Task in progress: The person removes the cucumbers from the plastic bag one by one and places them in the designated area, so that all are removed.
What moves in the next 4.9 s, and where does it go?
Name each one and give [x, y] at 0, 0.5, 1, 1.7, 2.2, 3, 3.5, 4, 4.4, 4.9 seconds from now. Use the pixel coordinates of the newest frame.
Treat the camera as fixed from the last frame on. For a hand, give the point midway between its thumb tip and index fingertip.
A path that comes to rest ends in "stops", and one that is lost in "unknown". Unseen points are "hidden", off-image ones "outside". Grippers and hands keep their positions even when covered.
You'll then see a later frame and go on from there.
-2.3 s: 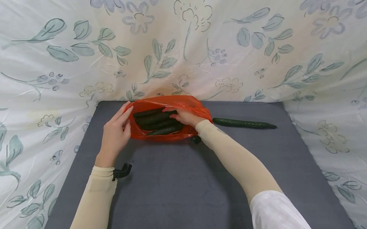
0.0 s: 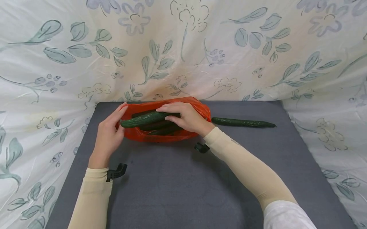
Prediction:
long curved cucumber: [159, 116] [157, 117] [153, 118] [150, 115] [152, 113] [166, 108] [190, 106] [209, 108] [220, 109] [229, 111]
right hand: [162, 116] [160, 116] [157, 117] [157, 114] [163, 109] [177, 105] [199, 106] [217, 109] [225, 111] [234, 113]

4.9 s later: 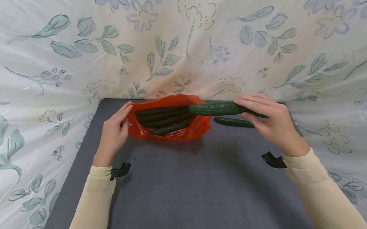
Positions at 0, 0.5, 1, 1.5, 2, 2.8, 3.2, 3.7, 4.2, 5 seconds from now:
long curved cucumber: [235, 107] [240, 109] [248, 113] [254, 118] [255, 122] [254, 125] [253, 127] [252, 130] [251, 133] [250, 133]
right hand: [240, 110] [245, 111] [254, 114] [260, 119] [261, 124] [259, 128] [257, 130] [255, 133] [253, 134] [248, 134]

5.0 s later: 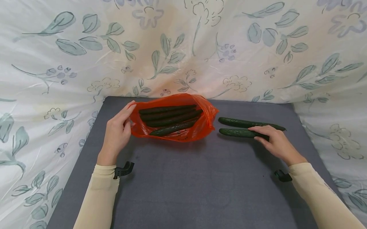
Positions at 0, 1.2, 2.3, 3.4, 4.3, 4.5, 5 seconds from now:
right hand: [254, 135] [252, 135] [251, 138] [250, 137] [250, 127] [250, 124] [246, 121]

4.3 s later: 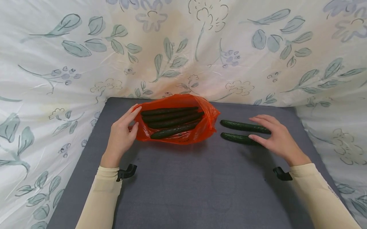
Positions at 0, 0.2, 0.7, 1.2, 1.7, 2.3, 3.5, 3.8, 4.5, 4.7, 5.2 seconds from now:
right hand: [252, 130] [252, 128] [248, 125] [237, 121] [216, 119] [198, 116] [172, 121] [171, 123] [174, 128] stops

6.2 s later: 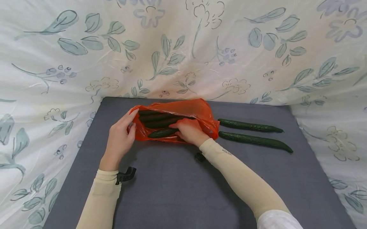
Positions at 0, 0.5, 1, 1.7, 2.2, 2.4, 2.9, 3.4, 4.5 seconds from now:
short thick cucumber: [171, 130] [171, 129] [168, 121] [167, 118] [163, 118] [162, 118] [160, 117] [161, 118] [159, 142]
right hand: [173, 131] [172, 128] [171, 120] [169, 115] [168, 114] [167, 114] [166, 113] [168, 116] [168, 141]

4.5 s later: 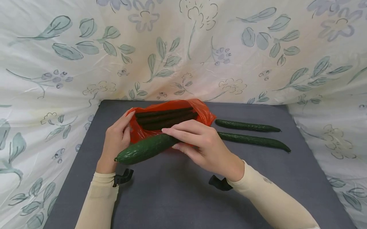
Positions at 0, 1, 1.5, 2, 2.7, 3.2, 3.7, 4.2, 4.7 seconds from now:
short thick cucumber: [162, 142] [186, 153] [198, 151] [212, 146] [224, 145] [232, 146] [238, 146] [242, 147] [244, 149]
right hand: [169, 141] [192, 153] [204, 150] [218, 146] [229, 145] [237, 146] [242, 147] [247, 148] [248, 151]

